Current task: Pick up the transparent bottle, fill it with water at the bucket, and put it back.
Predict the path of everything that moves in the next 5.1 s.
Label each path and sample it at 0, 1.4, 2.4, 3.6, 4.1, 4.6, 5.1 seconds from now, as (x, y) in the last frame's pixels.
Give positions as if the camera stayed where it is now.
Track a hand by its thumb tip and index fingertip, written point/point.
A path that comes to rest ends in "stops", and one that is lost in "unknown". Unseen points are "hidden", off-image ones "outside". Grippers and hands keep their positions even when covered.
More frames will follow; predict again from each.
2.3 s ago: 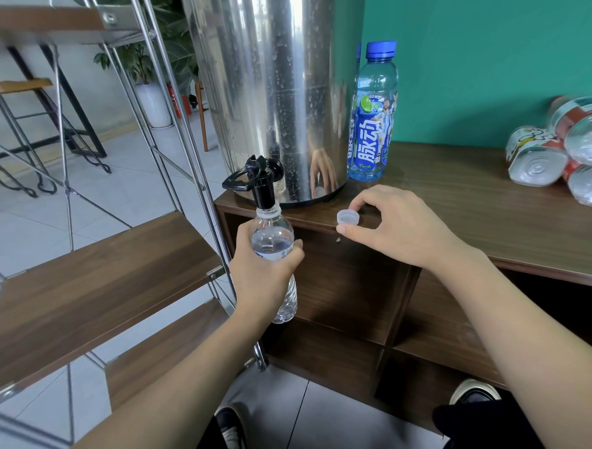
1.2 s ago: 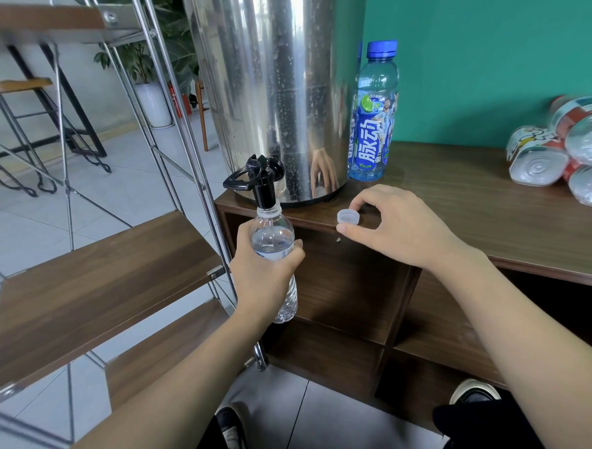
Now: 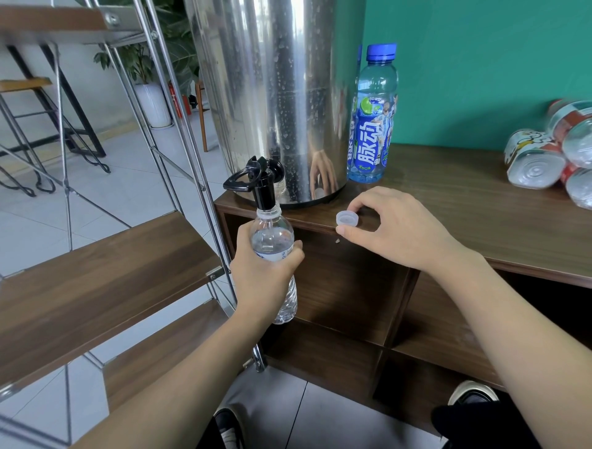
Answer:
right hand: (340, 226)/(351, 220) (338, 227)/(350, 219) (249, 194)/(252, 167) (240, 189)/(245, 174) (239, 187)/(245, 173) (239, 186)/(245, 173) (243, 178)/(244, 173)

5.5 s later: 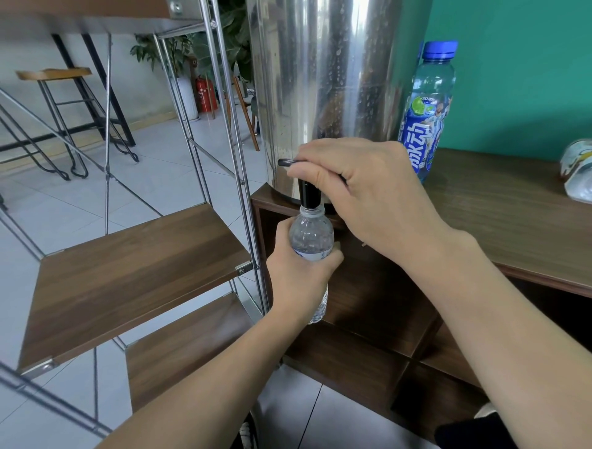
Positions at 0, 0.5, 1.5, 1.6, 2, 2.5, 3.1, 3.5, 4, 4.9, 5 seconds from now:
clear water bottle with blue label: (313, 259) (313, 260) (314, 277) (318, 282) (343, 302) (361, 310) (365, 300) (404, 181) (474, 146) (440, 123) (440, 123)
small white bottle cap: hidden (386, 223) (352, 230) (352, 232) (367, 246) (392, 256) (397, 233) (432, 67) (513, 43) (468, 33) (468, 33)
black tap lever: (289, 164) (308, 138) stops
left hand: (339, 248)/(308, 222) (339, 246)/(309, 222) (348, 268)/(316, 235) (353, 273)/(323, 238) (383, 299)/(351, 255) (403, 308)/(373, 263) (411, 287)/(379, 251) (481, 148)/(431, 116) (534, 120)/(493, 102) (408, 245)/(392, 221) (408, 244)/(392, 221)
right hand: (297, 160)/(302, 169) (361, 155)/(361, 173) (344, 245)/(344, 228) (341, 248)/(341, 225) (358, 260)/(344, 239) (383, 266)/(369, 243) (396, 225)/(405, 232) (481, 227)/(489, 231) (499, 234)/(492, 227) (420, 200)/(425, 193) (414, 196)/(419, 194)

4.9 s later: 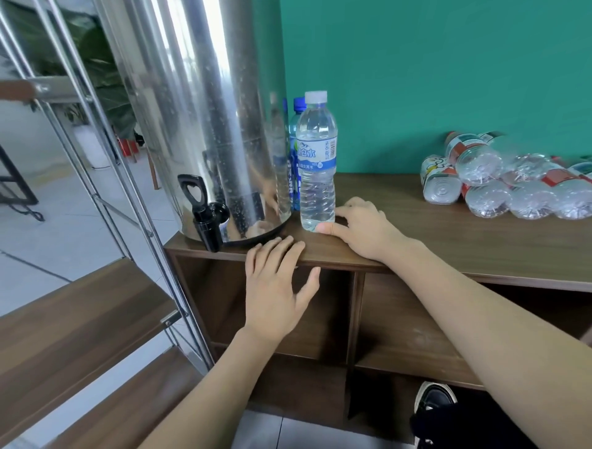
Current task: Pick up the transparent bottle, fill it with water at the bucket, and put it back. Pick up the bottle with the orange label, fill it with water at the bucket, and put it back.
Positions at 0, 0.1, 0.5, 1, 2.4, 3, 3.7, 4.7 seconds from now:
bottle with orange label: (440, 180) (440, 180) (440, 180) (440, 180) (396, 174) (370, 208) (356, 226) (229, 354)
left hand: (312, 264)/(298, 246) (312, 263)/(298, 246) (314, 262)/(299, 245) (318, 264)/(304, 245) (318, 263)/(304, 246) (325, 265)/(311, 242) (356, 258)/(336, 220) (251, 353)/(262, 327)
right hand: (316, 224)/(324, 216) (312, 221)/(320, 217) (331, 212)/(347, 210) (375, 199)/(398, 185) (365, 203)/(378, 179) (350, 228)/(354, 216) (404, 199)/(406, 196) (246, 260)/(265, 286)

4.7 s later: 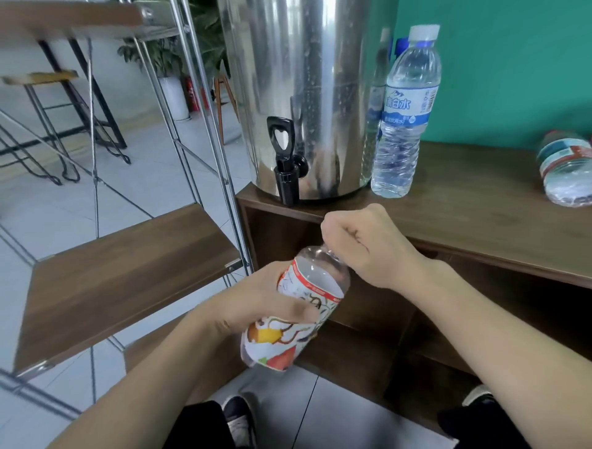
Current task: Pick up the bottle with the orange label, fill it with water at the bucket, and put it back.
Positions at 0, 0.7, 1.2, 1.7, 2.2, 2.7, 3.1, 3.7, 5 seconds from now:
bottle with orange label: (294, 310) (282, 297) (291, 263) (290, 248) (288, 245) (296, 245) (300, 244) (295, 244) (295, 245)
wide translucent bottle cap: hidden (343, 220) hidden hidden hidden (378, 207) stops
black tap lever: (281, 137) (281, 137) (281, 137) (273, 139) (266, 175) stops
left hand: (319, 314)/(329, 291) (302, 307)/(313, 285) (323, 271)/(294, 229) (324, 244)/(288, 208) (320, 242)/(286, 207) (325, 240)/(290, 213) (328, 236)/(291, 209) stops
right hand: (325, 219)/(340, 250) (341, 239)/(331, 213) (348, 188)/(359, 173) (272, 127)/(270, 122) (319, 179)/(323, 166) (374, 207)/(378, 195) (370, 214)/(375, 201) (367, 211)/(374, 209) (366, 211)/(374, 204)

